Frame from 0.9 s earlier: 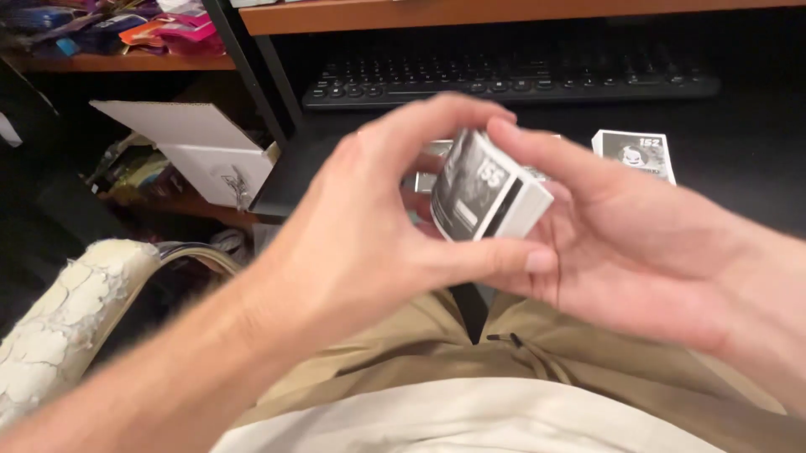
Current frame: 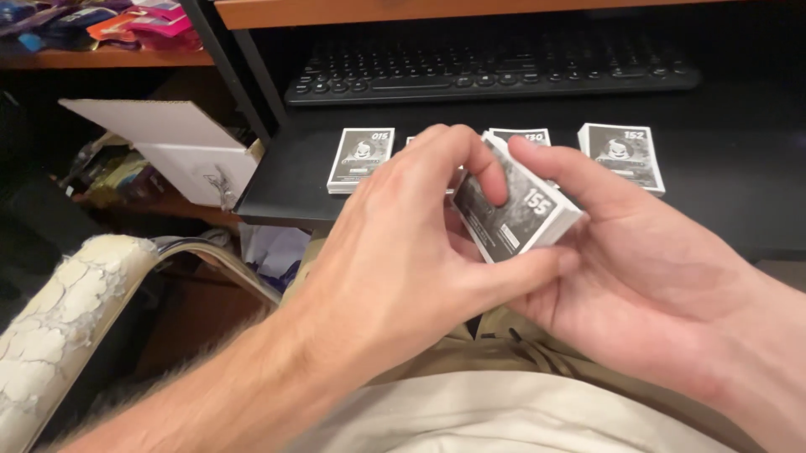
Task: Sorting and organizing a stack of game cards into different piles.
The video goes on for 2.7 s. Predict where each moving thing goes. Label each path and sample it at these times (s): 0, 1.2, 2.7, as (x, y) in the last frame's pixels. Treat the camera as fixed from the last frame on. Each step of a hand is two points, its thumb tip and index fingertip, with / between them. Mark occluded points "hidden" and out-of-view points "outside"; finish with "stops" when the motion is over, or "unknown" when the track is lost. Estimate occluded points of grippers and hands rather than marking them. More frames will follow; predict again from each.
stack of black-and-white game cards: (519, 204) (461, 256) (410, 168)
black-and-white card numbered 155: (509, 206) (477, 266) (634, 152)
left hand: (548, 269)/(485, 217) (476, 217)/(539, 266) (434, 164)/(434, 163)
right hand: (526, 159)/(470, 179) (510, 208)/(472, 237) (646, 134)/(661, 108)

